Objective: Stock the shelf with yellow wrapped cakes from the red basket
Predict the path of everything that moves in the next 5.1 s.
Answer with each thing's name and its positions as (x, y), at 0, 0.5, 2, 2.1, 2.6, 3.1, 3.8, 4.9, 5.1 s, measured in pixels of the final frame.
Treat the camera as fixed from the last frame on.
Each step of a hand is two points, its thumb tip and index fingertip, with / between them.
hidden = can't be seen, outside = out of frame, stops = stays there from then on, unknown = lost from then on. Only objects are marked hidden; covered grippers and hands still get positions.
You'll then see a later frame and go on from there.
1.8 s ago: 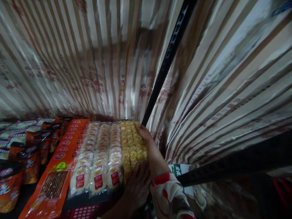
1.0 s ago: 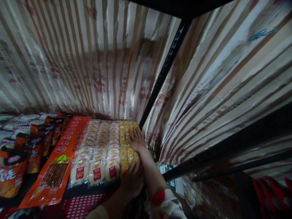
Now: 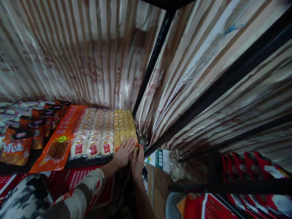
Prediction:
left hand: (133, 154)/(136, 144) (132, 154)/(136, 144) (117, 164)/(122, 155) (117, 165)/(122, 156) (114, 168)/(119, 157) (113, 167)/(119, 156) (116, 167)/(120, 156) (123, 151)/(126, 140) (119, 161)/(123, 151)
right hand: (136, 152)/(139, 145) (135, 151)/(138, 143) (131, 149)/(136, 143) (131, 149)/(137, 143) (123, 150)/(137, 141) (124, 145)/(138, 138) (119, 143)/(132, 137) (128, 145)/(131, 137) (123, 143)/(131, 137)

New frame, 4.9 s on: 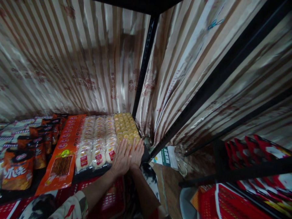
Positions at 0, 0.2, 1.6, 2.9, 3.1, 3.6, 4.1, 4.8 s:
left hand: (129, 156)/(131, 144) (127, 167)/(129, 156) (125, 168)/(129, 164) (135, 166)/(138, 155) (135, 165)/(139, 155) (134, 164)/(138, 154) (134, 165)/(137, 154) (130, 171)/(130, 159)
right hand: (133, 149)/(135, 140) (128, 147)/(135, 140) (137, 153)/(141, 146) (141, 150)/(141, 142) (139, 151)/(140, 143) (139, 151)/(140, 143) (139, 152)/(141, 143) (136, 156)/(138, 147)

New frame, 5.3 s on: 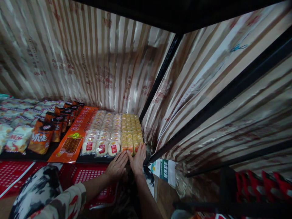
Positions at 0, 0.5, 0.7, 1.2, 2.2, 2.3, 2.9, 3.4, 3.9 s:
left hand: (126, 168)/(129, 158) (126, 169)/(129, 159) (124, 169)/(127, 160) (123, 168)/(126, 158) (119, 165)/(123, 157) (119, 160)/(123, 150) (125, 151)/(127, 140) (128, 145)/(128, 134) (131, 143)/(132, 134)

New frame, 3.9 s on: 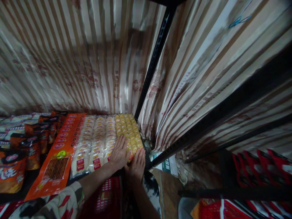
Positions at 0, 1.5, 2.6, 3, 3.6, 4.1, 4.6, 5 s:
left hand: (129, 150)/(128, 139) (140, 142)/(140, 134) (134, 136)/(136, 130) (135, 136)/(137, 130) (123, 165)/(126, 159) (123, 167)/(127, 161) (119, 159)/(125, 155) (118, 133)/(117, 127)
right hand: (124, 160)/(139, 150) (121, 159)/(139, 149) (123, 158)/(139, 148) (122, 158)/(139, 149) (127, 157)/(139, 149) (129, 158)/(141, 148) (133, 148)/(138, 138) (125, 128)/(127, 121)

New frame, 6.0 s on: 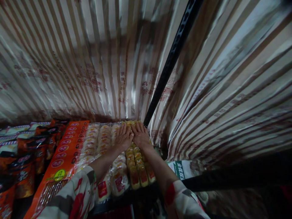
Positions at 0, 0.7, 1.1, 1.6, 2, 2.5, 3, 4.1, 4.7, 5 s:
left hand: (133, 135)/(130, 128) (133, 133)/(130, 127) (132, 133)/(130, 128) (134, 139)/(132, 134) (136, 143)/(133, 137) (138, 158)/(137, 150) (144, 202)/(148, 183) (145, 213)/(146, 194) (145, 211)/(147, 194) (143, 214)/(144, 195)
right hand: (133, 134)/(133, 126) (134, 134)/(133, 126) (134, 133)/(133, 126) (136, 137)/(135, 130) (136, 140)/(137, 133) (140, 152)/(141, 143) (150, 174)/(154, 159) (150, 188)/(156, 173) (152, 190)/(156, 174) (152, 192)/(155, 175)

